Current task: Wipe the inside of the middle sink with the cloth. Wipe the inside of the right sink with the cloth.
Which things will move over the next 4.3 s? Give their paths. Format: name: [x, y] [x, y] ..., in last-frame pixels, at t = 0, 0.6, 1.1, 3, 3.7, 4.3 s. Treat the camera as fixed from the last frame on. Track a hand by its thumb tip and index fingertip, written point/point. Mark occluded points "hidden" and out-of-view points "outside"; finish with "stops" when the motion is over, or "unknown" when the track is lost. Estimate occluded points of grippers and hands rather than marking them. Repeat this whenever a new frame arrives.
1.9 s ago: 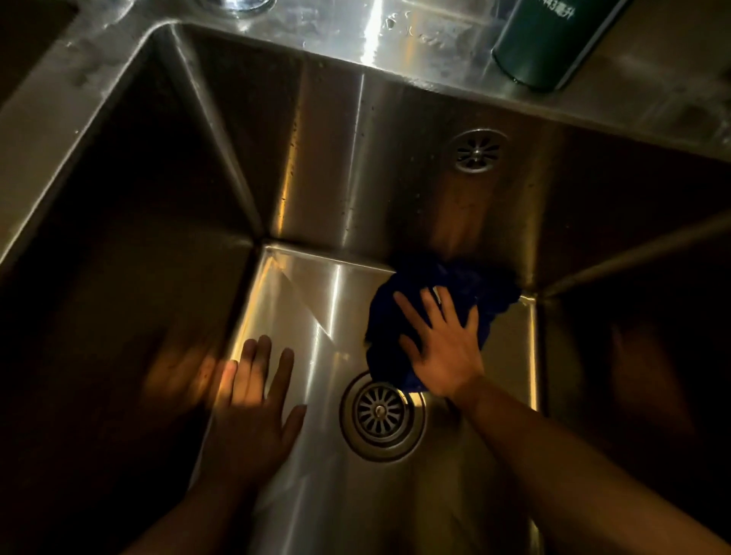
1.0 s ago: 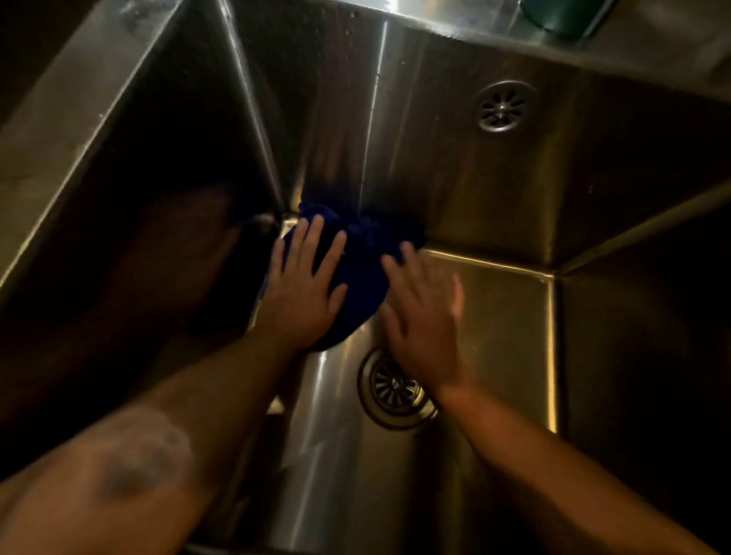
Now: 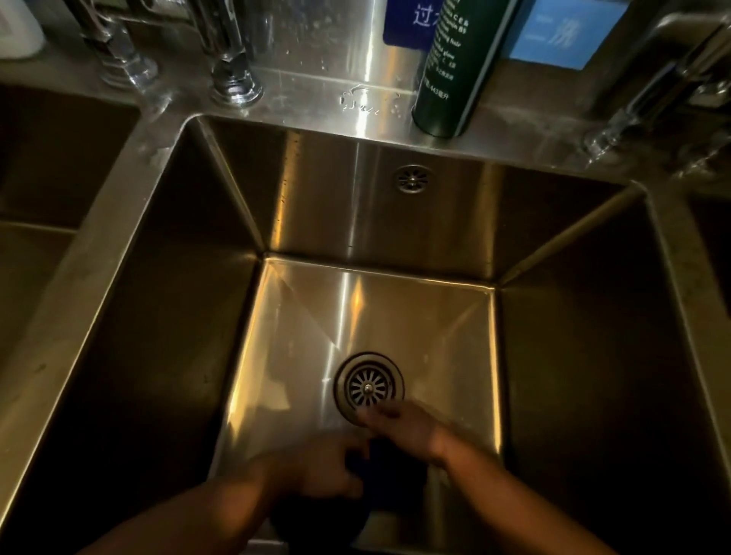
dark blue cloth: [371, 481] [390, 368] [367, 371] outside outside outside
left hand: [355, 488]/[371, 467] [311, 372]/[295, 340] [310, 389]/[296, 353] [468, 469]/[494, 473] outside outside/[727, 430]
right hand: [354, 414]/[354, 423] [365, 401]/[368, 359] [340, 398]/[346, 366] outside outside outside

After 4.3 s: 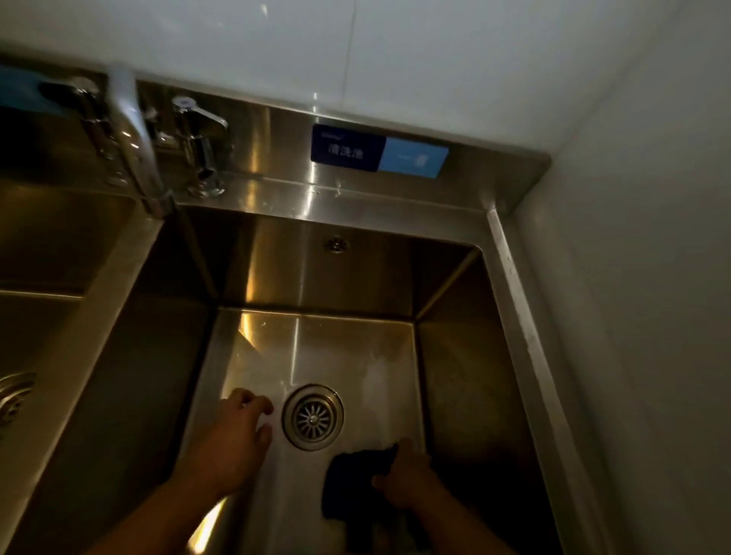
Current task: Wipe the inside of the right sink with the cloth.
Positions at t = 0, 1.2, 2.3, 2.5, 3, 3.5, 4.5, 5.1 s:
dark blue cloth: [360, 486] [382, 454] [374, 344] [377, 333] [374, 394] [369, 494] [372, 335] [320, 335]
left hand: [273, 418]/[277, 401] [269, 414]/[257, 389] stops
right hand: [370, 478]/[399, 441] [343, 508]/[349, 441] [357, 357]/[359, 334] [359, 339]/[366, 323] [347, 421]/[351, 383] [359, 522]/[343, 494] [355, 349]/[370, 326] [272, 334]/[304, 312]

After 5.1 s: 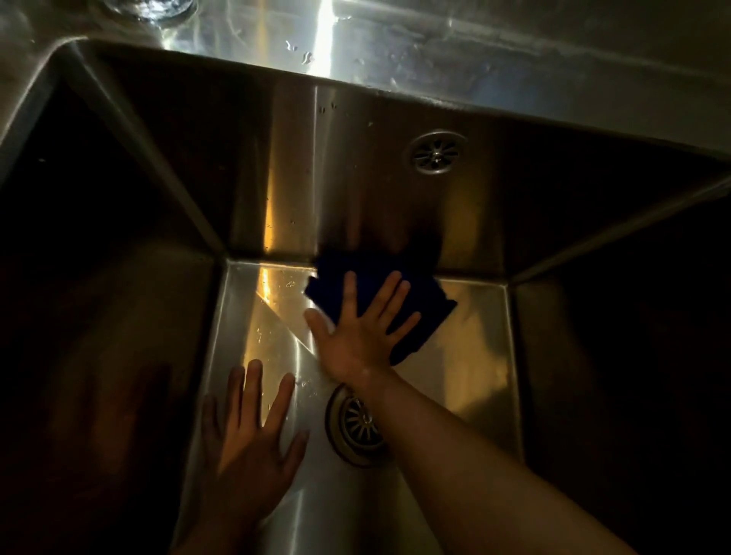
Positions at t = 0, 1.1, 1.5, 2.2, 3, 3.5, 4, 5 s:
dark blue cloth: [379, 307] [293, 366] [270, 551] [285, 434] [288, 344] outside outside [292, 297]
left hand: [306, 426]/[288, 376] [296, 377]/[289, 328] outside/[286, 507] [284, 468]/[287, 401] [291, 365]/[290, 311] outside/[285, 516] outside/[322, 544] [277, 316]/[279, 279]
right hand: [309, 306]/[353, 270] [424, 431]/[437, 380] stops

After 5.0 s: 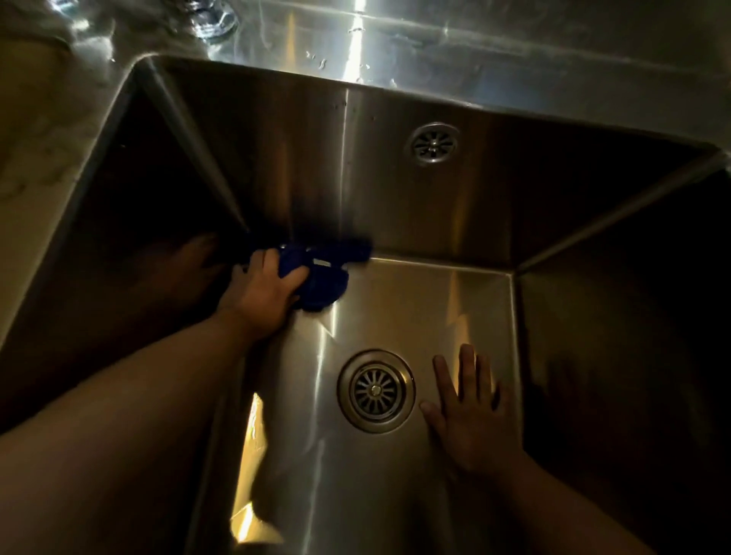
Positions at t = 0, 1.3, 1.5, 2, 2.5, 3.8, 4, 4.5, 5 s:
dark blue cloth: [311, 277] [302, 476] [379, 524] [423, 486] [368, 388] [312, 319] [303, 394] [322, 549] outside
left hand: [297, 293]/[300, 261] outside/[277, 517] outside/[382, 542] [407, 491]/[426, 474] [393, 403]/[388, 367] [285, 343]/[287, 299] [271, 429]/[280, 378] outside/[295, 520] outside
right hand: [426, 401]/[443, 356] [429, 400]/[442, 360] [429, 402]/[444, 360] [428, 403]/[441, 361] [429, 405]/[443, 358] [428, 404]/[442, 360] [428, 403]/[442, 361] [428, 398]/[447, 356] [411, 408]/[431, 366]

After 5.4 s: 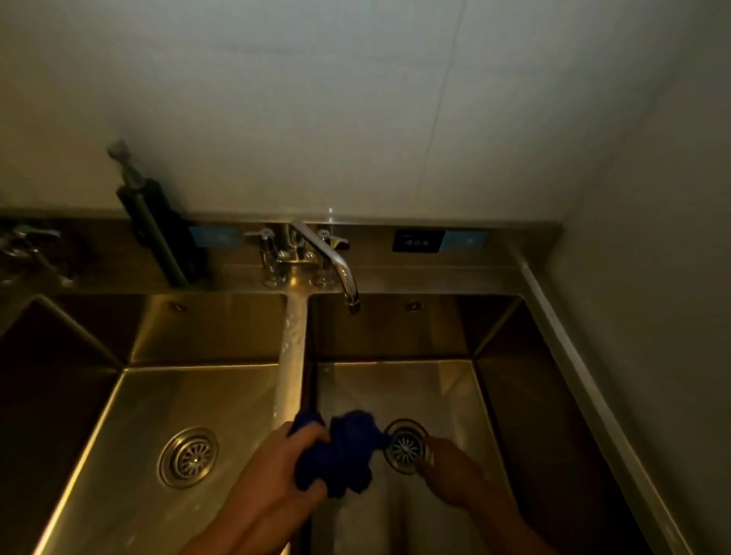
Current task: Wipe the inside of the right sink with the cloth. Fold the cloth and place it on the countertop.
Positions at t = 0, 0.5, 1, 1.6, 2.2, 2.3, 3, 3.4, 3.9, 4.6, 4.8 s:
dark blue cloth: [339, 453] [193, 499] outside outside outside outside outside outside outside outside outside
left hand: [331, 489]/[340, 453] [182, 533]/[190, 494] outside/[21, 539] outside outside outside outside outside outside outside outside
right hand: [410, 456]/[418, 437] [360, 481]/[371, 446] [233, 517]/[262, 474] outside/[75, 509] outside outside outside outside outside outside outside

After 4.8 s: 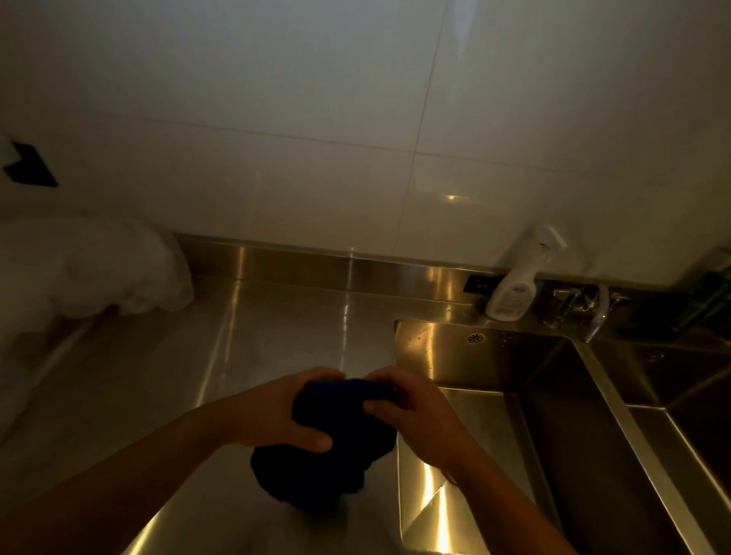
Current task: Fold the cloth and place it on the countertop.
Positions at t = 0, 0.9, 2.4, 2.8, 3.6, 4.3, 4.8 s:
dark blue cloth: [326, 441] [355, 436] [303, 455] [307, 478] [311, 397] [310, 470] [308, 480]
left hand: [336, 446]/[349, 378] [310, 373]/[321, 375] [337, 527]/[331, 502] [238, 454]/[226, 429] [227, 348]/[232, 338] unknown
right hand: [365, 400]/[356, 387] [410, 439]/[393, 404] [372, 415]/[374, 402] [307, 372]/[313, 346] [397, 303]/[390, 297] [420, 509]/[403, 506] [408, 483]/[394, 479]

